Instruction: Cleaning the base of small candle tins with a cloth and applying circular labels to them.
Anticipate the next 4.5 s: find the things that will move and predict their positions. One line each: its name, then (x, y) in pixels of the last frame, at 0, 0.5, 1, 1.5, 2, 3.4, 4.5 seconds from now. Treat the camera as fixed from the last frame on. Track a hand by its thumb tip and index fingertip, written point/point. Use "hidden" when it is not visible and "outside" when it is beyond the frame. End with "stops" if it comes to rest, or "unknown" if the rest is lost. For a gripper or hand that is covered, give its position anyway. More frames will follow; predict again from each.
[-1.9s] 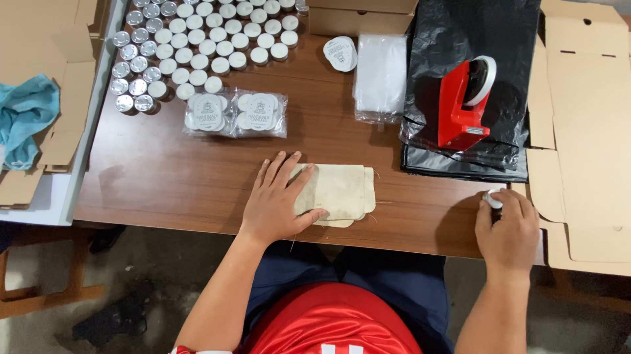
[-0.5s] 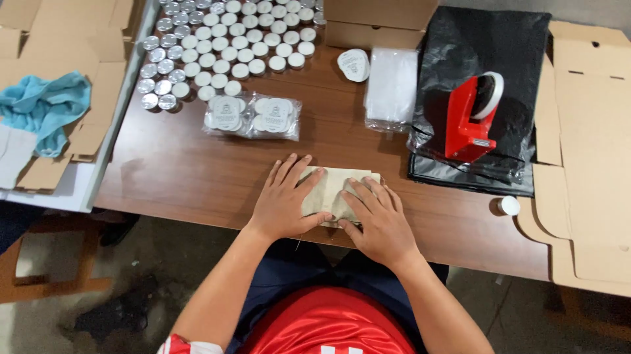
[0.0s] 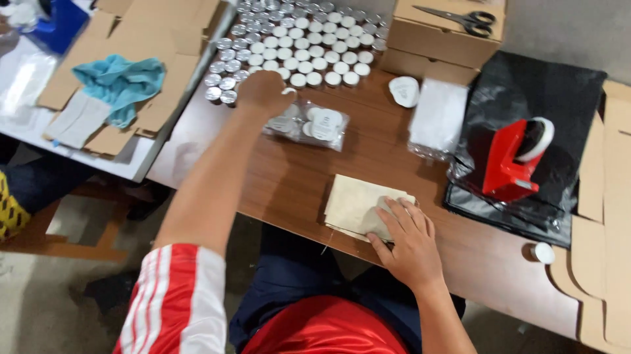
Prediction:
white tealight candle tin: (290, 93) (323, 140) (362, 196) (370, 209) (367, 207) (363, 206) (363, 205)
left hand: (292, 94)/(281, 91) (291, 99)/(283, 96) (360, 204)/(360, 192) (360, 228)/(365, 190) stops
right hand: (368, 235)/(378, 211) (368, 236)/(376, 212) (365, 235)/(383, 207) (376, 218)/(376, 197) (353, 217)/(371, 202) (357, 214)/(367, 200) (355, 215)/(366, 198)

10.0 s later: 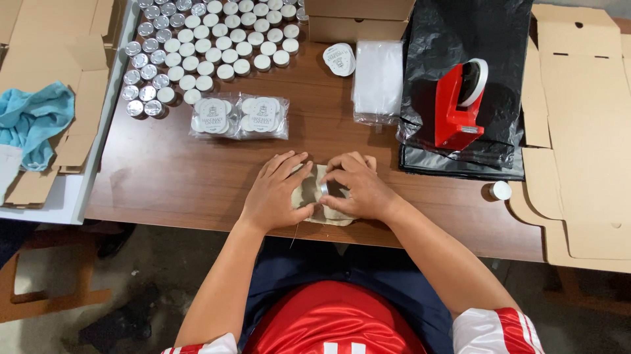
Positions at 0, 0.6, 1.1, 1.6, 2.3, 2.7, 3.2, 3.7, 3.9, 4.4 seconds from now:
white tealight candle tin: (324, 188) (325, 187) (328, 173) (324, 176) (325, 177) (326, 175) (324, 181) (325, 186) (326, 173) (322, 182)
right hand: (321, 200)/(326, 181) (320, 198)/(326, 180) (320, 188)/(327, 166) (319, 187)/(325, 168) (319, 191)/(323, 169) (321, 183)/(323, 170) (319, 189)/(322, 169) (319, 196)/(325, 177) (322, 183)/(324, 168) (320, 190)/(326, 174)

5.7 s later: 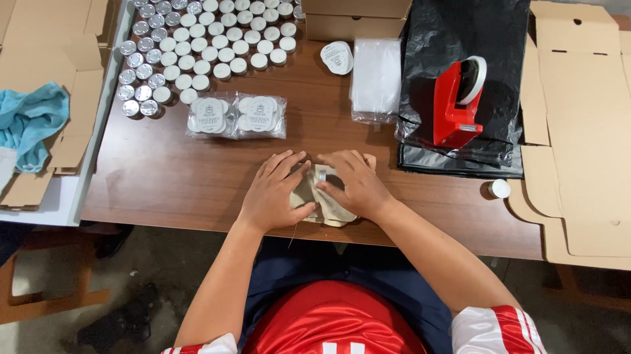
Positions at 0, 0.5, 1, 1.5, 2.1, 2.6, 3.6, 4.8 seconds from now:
white tealight candle tin: (322, 176) (323, 181) (322, 179) (324, 173) (320, 175) (319, 179) (319, 181) (338, 188)
right hand: (319, 184)/(321, 167) (317, 192)/(323, 175) (317, 190)/(321, 174) (316, 187)/(321, 165) (318, 189)/(321, 167) (317, 190)/(316, 168) (316, 190)/(313, 173) (340, 196)/(332, 183)

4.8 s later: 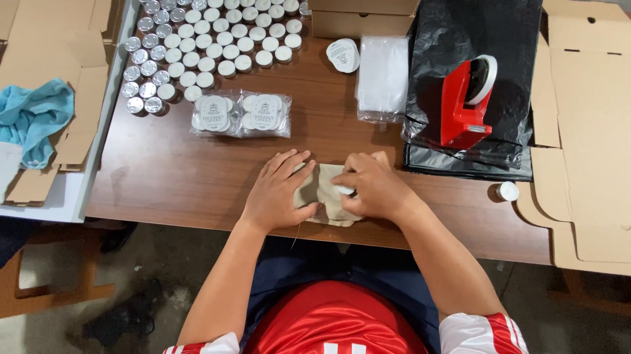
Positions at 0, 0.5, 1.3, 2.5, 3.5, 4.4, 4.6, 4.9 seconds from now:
white tealight candle tin: (343, 188) (330, 186) (348, 174) (389, 175) (492, 189) stops
left hand: (316, 208)/(313, 165) (317, 208)/(313, 166) (319, 209)/(315, 166) (319, 208)/(317, 165) (320, 209)/(317, 167) (237, 100)/(228, 83) (195, 88)/(184, 81) (202, 92)/(180, 89)
right hand: (345, 196)/(337, 183) (325, 194)/(324, 180) (343, 182)/(341, 166) (385, 184)/(388, 164) (486, 200)/(491, 195) (337, 192)/(334, 173) stops

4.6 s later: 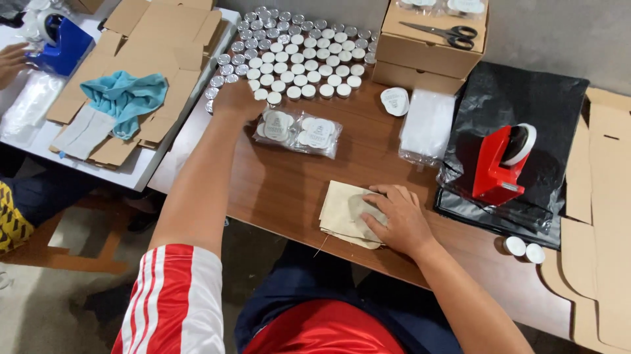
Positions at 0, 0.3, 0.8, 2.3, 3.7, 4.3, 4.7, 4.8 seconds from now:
white tealight candle tin: hidden hidden (254, 93) (369, 211) stops
left hand: (263, 103)/(254, 96) (267, 108)/(250, 101) (258, 95)/(252, 88) (353, 227)/(359, 195) stops

